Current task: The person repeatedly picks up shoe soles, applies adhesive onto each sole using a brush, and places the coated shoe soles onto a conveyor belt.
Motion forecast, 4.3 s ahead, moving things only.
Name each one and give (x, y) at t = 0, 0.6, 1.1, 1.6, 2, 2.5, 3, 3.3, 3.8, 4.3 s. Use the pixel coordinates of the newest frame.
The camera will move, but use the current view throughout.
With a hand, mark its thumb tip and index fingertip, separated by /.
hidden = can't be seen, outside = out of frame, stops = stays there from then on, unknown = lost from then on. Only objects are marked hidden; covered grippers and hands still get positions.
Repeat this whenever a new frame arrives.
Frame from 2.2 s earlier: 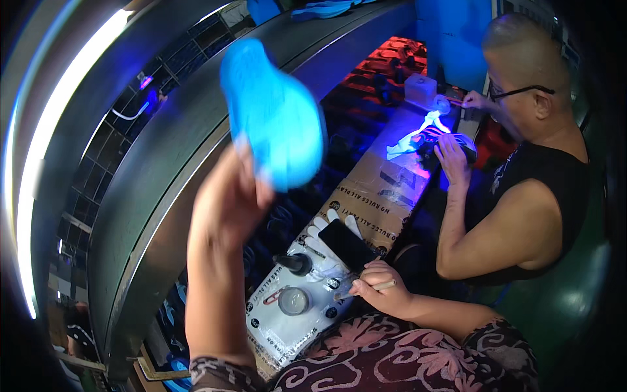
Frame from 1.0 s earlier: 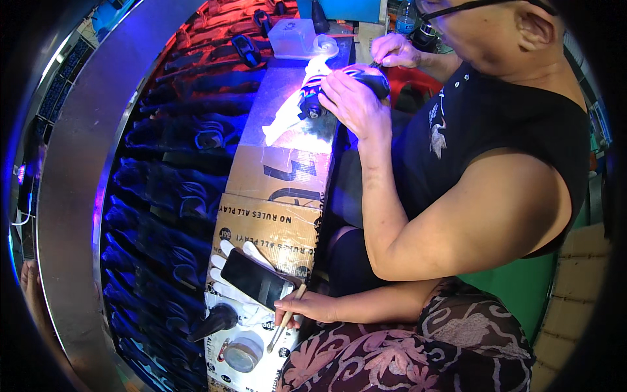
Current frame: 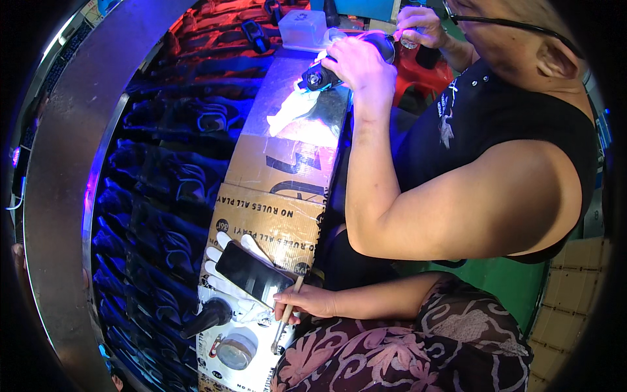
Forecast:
wooden-handled brush: (287, 314) (287, 309) (288, 303) (300, 284) (303, 265) (295, 271) (296, 276) (294, 281) (297, 271) (296, 276)
stack of blue shoe soles: hidden hidden hidden hidden outside outside outside (237, 386) (237, 375) (237, 375)
left hand: (32, 263)/(37, 252) (31, 263)/(36, 254) (29, 254)/(34, 247) (111, 355)/(98, 349) outside outside outside outside outside outside
right hand: (275, 296)/(279, 319) (277, 290)/(279, 315) (277, 286)/(280, 308) (292, 261)/(300, 274) (289, 239)/(300, 257) (288, 244)/(297, 264) (284, 249)/(298, 270) (285, 255)/(294, 275) (288, 244)/(296, 267) (287, 249)/(300, 269)

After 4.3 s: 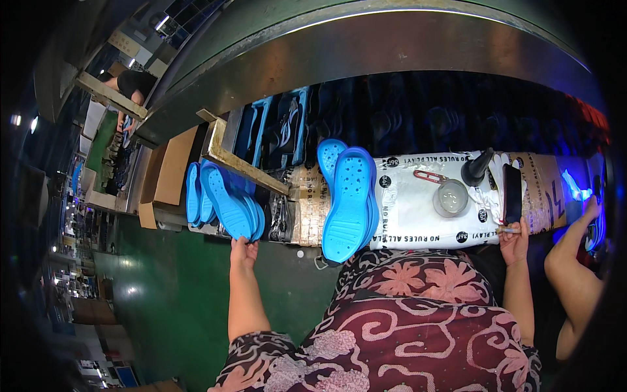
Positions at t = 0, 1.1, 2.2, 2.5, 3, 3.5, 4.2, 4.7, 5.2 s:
wooden-handled brush: (504, 230) (506, 229) (484, 198) (499, 202) (480, 240) (478, 241) (479, 242) (479, 242) (476, 245)
stack of blue shoe soles: (233, 203) (339, 200) stops
blue shoe sole: hidden (348, 204) (354, 185) (350, 165) (378, 139) (377, 140) (369, 144) stops
left hand: (245, 239)/(239, 231) (301, 237)/(285, 219) (366, 231)/(363, 213) (390, 214)/(379, 193) (416, 215)/(401, 180) (415, 217)/(401, 183) (411, 215)/(397, 185) (409, 213)/(394, 183) (413, 215)/(398, 185)
right hand: (523, 217)/(515, 231) (522, 214)/(512, 225) (480, 188)/(476, 196) (505, 187)/(490, 196) (476, 236)/(472, 240) (473, 234)/(472, 238) (471, 237)/(471, 240) (474, 237)/(474, 241) (470, 240)/(469, 243)

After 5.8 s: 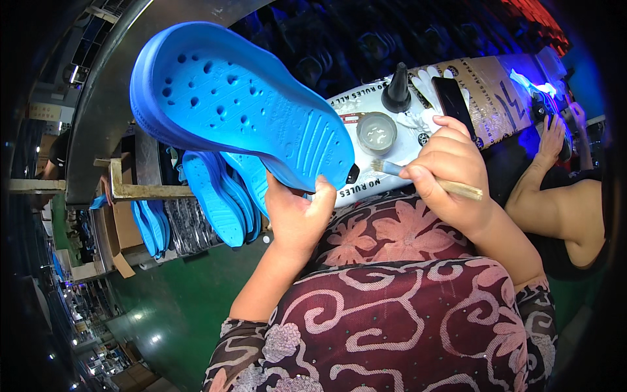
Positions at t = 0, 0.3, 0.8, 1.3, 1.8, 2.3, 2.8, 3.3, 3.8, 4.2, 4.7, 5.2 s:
wooden-handled brush: (426, 179) (471, 176) (499, 174) (478, 171) (445, 164) (447, 152) (410, 198) (418, 195) (413, 195) (417, 196) (425, 186) (423, 194)
blue shoe sole: (243, 110) (234, 98) hidden hidden hidden hidden hidden hidden hidden hidden hidden hidden
blue shoe sole: (214, 200) (214, 200) (214, 200) (214, 200) (214, 200) (199, 211) (249, 120) (261, 114) (251, 121) (240, 132) (253, 131) (234, 133)
left hand: (323, 177)/(294, 147) (303, 186)/(269, 137) unknown
right hand: (411, 174)/(416, 177) (449, 161)/(449, 169) (495, 161)/(486, 168) (477, 159)/(467, 166) (440, 150)/(431, 162) (453, 129)/(439, 148) (398, 190)/(397, 199) (406, 182)/(408, 191) (402, 192)/(406, 195) (407, 189)/(406, 195) (418, 178)/(415, 184) (410, 186)/(411, 190)

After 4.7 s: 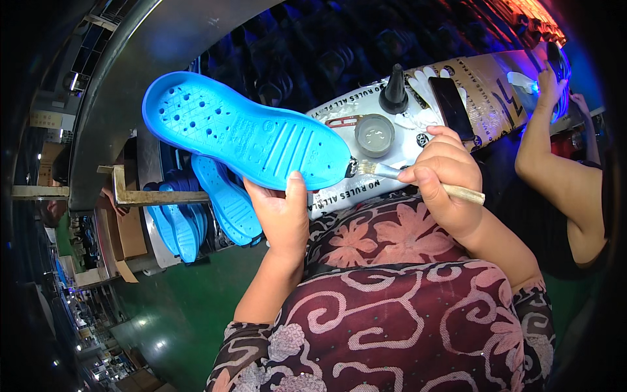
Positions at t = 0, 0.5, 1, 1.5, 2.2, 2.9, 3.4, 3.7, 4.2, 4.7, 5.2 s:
wooden-handled brush: (419, 182) (417, 190) (426, 181) (448, 175) (468, 170) (397, 133) (397, 136) (422, 125) (405, 177) stops
blue shoe sole: (247, 133) (228, 133) (232, 129) (493, 49) hidden hidden hidden hidden hidden hidden hidden
blue shoe sole: (238, 164) (238, 164) (238, 164) (238, 164) (238, 164) (238, 164) (242, 168) (242, 144) (226, 110) (232, 106) (237, 108)
left hand: (295, 173)/(263, 152) (308, 183)/(262, 157) (295, 173)/(252, 151) (508, 71)/(472, 29) (288, 180)/(279, 164) (252, 211)/(242, 209) (258, 213)/(262, 198) (299, 190)/(278, 167) (321, 175)/(285, 146) (315, 173)/(280, 143) (315, 176)/(275, 144)
right hand: (412, 175)/(410, 180) (404, 182)/(406, 187) (417, 172)/(416, 182) (473, 155)/(465, 169) (467, 151)/(456, 167) (386, 130)/(391, 134) (389, 131)/(393, 134) (419, 111)/(410, 121) (396, 170)/(393, 178) (392, 165)/(395, 172) (388, 173)/(391, 175)

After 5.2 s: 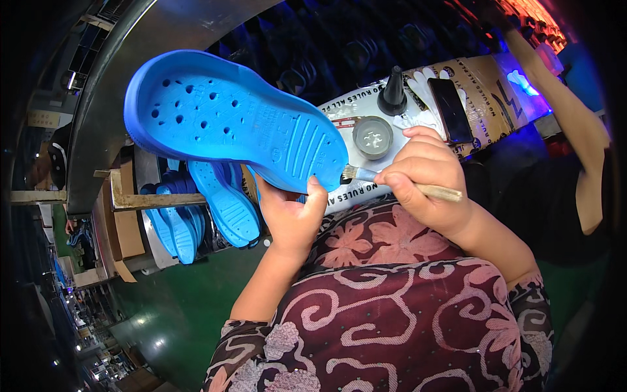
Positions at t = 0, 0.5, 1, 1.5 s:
blue shoe sole: (236, 122) (221, 139) (223, 133) (228, 128)
left hand: (314, 180)/(274, 147) (320, 182)/(287, 157) (318, 180)/(278, 157) (309, 174)/(268, 148)

